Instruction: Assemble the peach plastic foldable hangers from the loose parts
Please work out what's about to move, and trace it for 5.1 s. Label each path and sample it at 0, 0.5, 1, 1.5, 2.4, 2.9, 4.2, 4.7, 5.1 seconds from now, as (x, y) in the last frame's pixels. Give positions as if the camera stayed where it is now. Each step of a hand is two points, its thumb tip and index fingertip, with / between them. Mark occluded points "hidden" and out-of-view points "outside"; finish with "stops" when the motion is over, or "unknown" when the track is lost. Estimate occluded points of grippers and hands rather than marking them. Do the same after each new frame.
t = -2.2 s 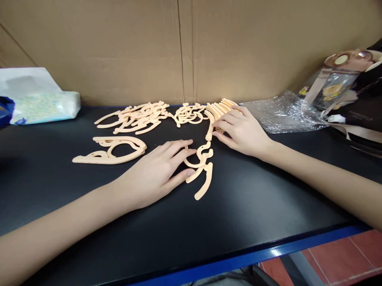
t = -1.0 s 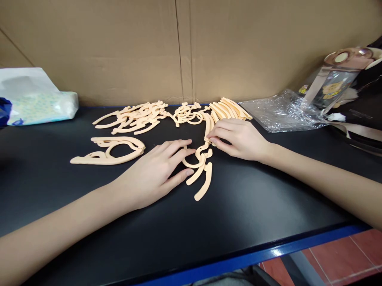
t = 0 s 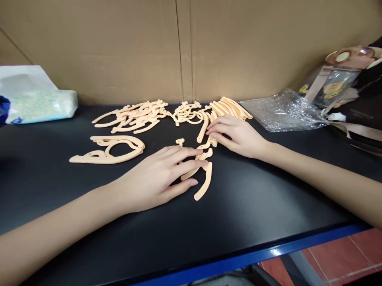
peach hanger hook: (184, 157) (178, 147) (177, 148) (174, 149) (175, 170) (171, 184) (169, 188) stops
long peach hanger arm with pointed end: hidden hidden hidden hidden hidden hidden hidden (193, 150) (192, 181)
short peach hanger hinge piece: (207, 180) (206, 178) (205, 179) (205, 180) (205, 179) (205, 179) (210, 160) stops
short peach hanger hinge piece: (196, 165) (195, 165) (193, 167) (191, 180) (189, 189) stops
left hand: (194, 181)/(207, 166) (198, 205)/(215, 172) (199, 198)/(212, 174) (199, 207)/(207, 177) (176, 149)/(183, 146) (182, 157)/(188, 153) (190, 167)/(199, 160) (177, 157)/(191, 115) (190, 168)/(201, 153)
right hand: (212, 135)/(208, 138) (207, 152)/(206, 148) (214, 134)/(211, 139) (217, 130)/(211, 132) (214, 139)/(211, 138) (203, 167)/(203, 161) (204, 130)/(199, 132) (195, 159)/(192, 159) (214, 131)/(206, 129)

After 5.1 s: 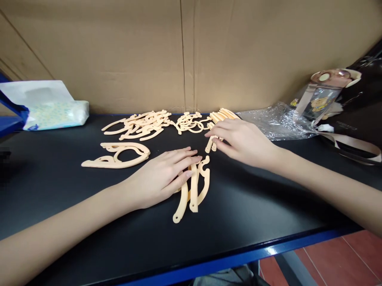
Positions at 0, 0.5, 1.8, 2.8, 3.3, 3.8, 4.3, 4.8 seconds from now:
row of peach hanger arms: (225, 118) (222, 123) (222, 119) (223, 121) (221, 121) (220, 121) (216, 122) (216, 122)
left hand: (192, 173)/(201, 159) (193, 174)/(201, 160) (193, 176)/(200, 161) (191, 176)/(200, 161) (189, 163)/(195, 146) (177, 136)/(183, 136) stops
right hand: (214, 140)/(207, 138) (196, 121)/(202, 129) (205, 133)/(205, 129) (234, 99)/(225, 107) (234, 101)/(224, 106) (235, 103)/(226, 109) (240, 102)/(227, 107) (236, 101)/(226, 106)

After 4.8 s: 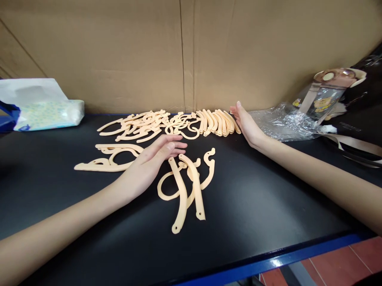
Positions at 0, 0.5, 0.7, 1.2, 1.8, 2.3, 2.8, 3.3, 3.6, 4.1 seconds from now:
peach hanger hook: (160, 190) (160, 190) (160, 190) (160, 190) (160, 190) (160, 201) (169, 203) (171, 197) (172, 187) (169, 174)
long peach hanger arm: (183, 194) (183, 194) (183, 194) (176, 201) (176, 201) (177, 201) (188, 208) (186, 201) (181, 192) (195, 193)
long peach hanger arm with pointed end: (197, 184) (197, 184) (197, 184) (189, 195) (190, 201) (190, 201) (199, 203) (197, 201) (194, 204) (200, 207)
short peach hanger hinge piece: (212, 168) (212, 168) (210, 173) (212, 173) (210, 173) (210, 175) (220, 177) stops
short peach hanger hinge piece: (192, 195) (192, 195) (192, 195) (192, 195) (192, 195) (192, 195) (192, 197) (193, 201) (194, 203) hidden
left hand: (177, 141)/(183, 140) (192, 178)/(200, 165) (193, 179)/(200, 166) (182, 161)/(189, 159) (184, 164)/(188, 162) (166, 159)/(166, 163) (182, 172)/(176, 177) (178, 170)/(173, 177) (170, 167)/(175, 171) (165, 164)/(175, 158)
right hand: (237, 101)/(227, 106) (227, 111)/(219, 114) (213, 173)/(206, 168) (214, 173)/(203, 164) (200, 182)/(188, 174) (204, 175)/(192, 162) (205, 178)/(187, 169) (204, 181)/(188, 177) (202, 188)/(186, 173) (202, 207)/(193, 187)

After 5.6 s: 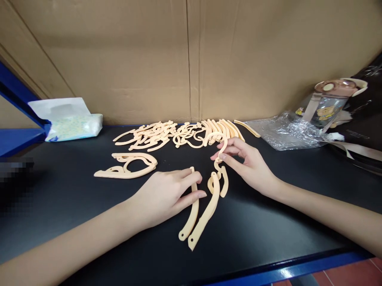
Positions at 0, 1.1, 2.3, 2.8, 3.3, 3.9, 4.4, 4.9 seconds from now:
peach hanger hook: (224, 145) (208, 145) (215, 146) (213, 149) (209, 154) (204, 170) (210, 168) (213, 167)
long peach hanger arm: (195, 207) (188, 179) (183, 178) (184, 181) (184, 179) (182, 186) stops
short peach hanger hinge piece: (211, 184) (211, 184) (211, 184) hidden hidden hidden (209, 211) (211, 211)
left hand: (203, 193)/(197, 187) (198, 183)/(205, 178) (198, 183)/(197, 184) (201, 187)/(198, 187) (201, 185)/(200, 185) (203, 191)/(197, 196) (204, 196)/(199, 198) (202, 191)/(195, 197)
right hand: (219, 155)/(219, 150) (214, 175)/(204, 155) (211, 183)/(204, 168) (211, 185)/(204, 178) (211, 183)/(206, 179) (211, 193)/(204, 186) (213, 200)/(210, 199) (212, 194)/(211, 197)

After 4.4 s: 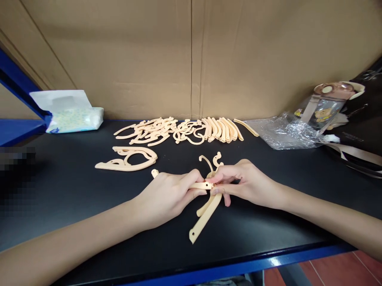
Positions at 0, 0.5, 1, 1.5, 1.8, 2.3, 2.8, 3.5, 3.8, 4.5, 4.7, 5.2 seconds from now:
peach hanger hook: (209, 163) (212, 163) (217, 159) (209, 153) (211, 156) (208, 158) (208, 155) (213, 150) (205, 157) (219, 140) (221, 142) (227, 149)
long peach hanger arm: (183, 183) (182, 181) (181, 179) (182, 173) (183, 175) (182, 178) (182, 177) (178, 176) (181, 174) (184, 170) stops
long peach hanger arm with pointed end: (208, 212) (208, 212) (211, 210) (208, 206) (209, 211) (206, 203) (206, 201) (202, 193) (200, 190) stops
short peach hanger hinge piece: (207, 203) (208, 204) (205, 194) (197, 186) stops
left hand: (202, 189)/(197, 191) (200, 185)/(193, 190) (199, 180)/(195, 186) (200, 175)/(195, 179) (200, 178)/(196, 182) (201, 181)/(196, 186) (200, 179)/(197, 182) (199, 175)/(195, 180) (203, 175)/(199, 177) (198, 174)/(209, 169) (197, 174)/(203, 171) (197, 175)/(204, 168)
right hand: (211, 193)/(207, 193) (210, 188)/(208, 191) (213, 182)/(208, 187) (208, 177)/(205, 170) (208, 182)/(207, 180) (213, 181)/(206, 184) (213, 177)/(212, 184) (218, 174)/(212, 178) (209, 177)/(203, 172) (214, 166)/(214, 167) (212, 168)/(208, 157) (212, 177)/(213, 168)

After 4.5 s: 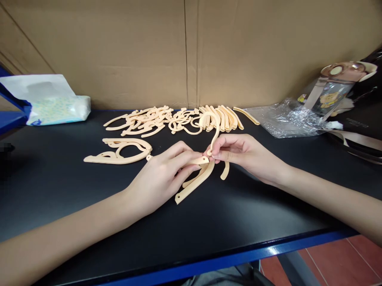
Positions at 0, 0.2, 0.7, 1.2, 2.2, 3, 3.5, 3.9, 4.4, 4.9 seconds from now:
peach hanger hook: (217, 127) (219, 129) (226, 137) (223, 137) (223, 137) (222, 139) (227, 140) (227, 141) (222, 137) (220, 133)
left hand: (195, 166)/(206, 160) (194, 165)/(200, 162) (194, 166)/(201, 159) (195, 166)/(205, 161) (195, 169)/(200, 167) (196, 170)/(205, 170) (197, 175)/(207, 174) (200, 173)/(209, 172) (199, 172)/(206, 167) (197, 168)/(201, 163)
right hand: (212, 156)/(212, 157) (210, 159)/(206, 147) (209, 167)/(211, 158) (210, 168)/(207, 158) (210, 170)/(210, 163) (211, 170)/(212, 165) (211, 179)/(215, 171) (209, 181)/(211, 171) (205, 172)/(199, 163) (213, 160)/(213, 158)

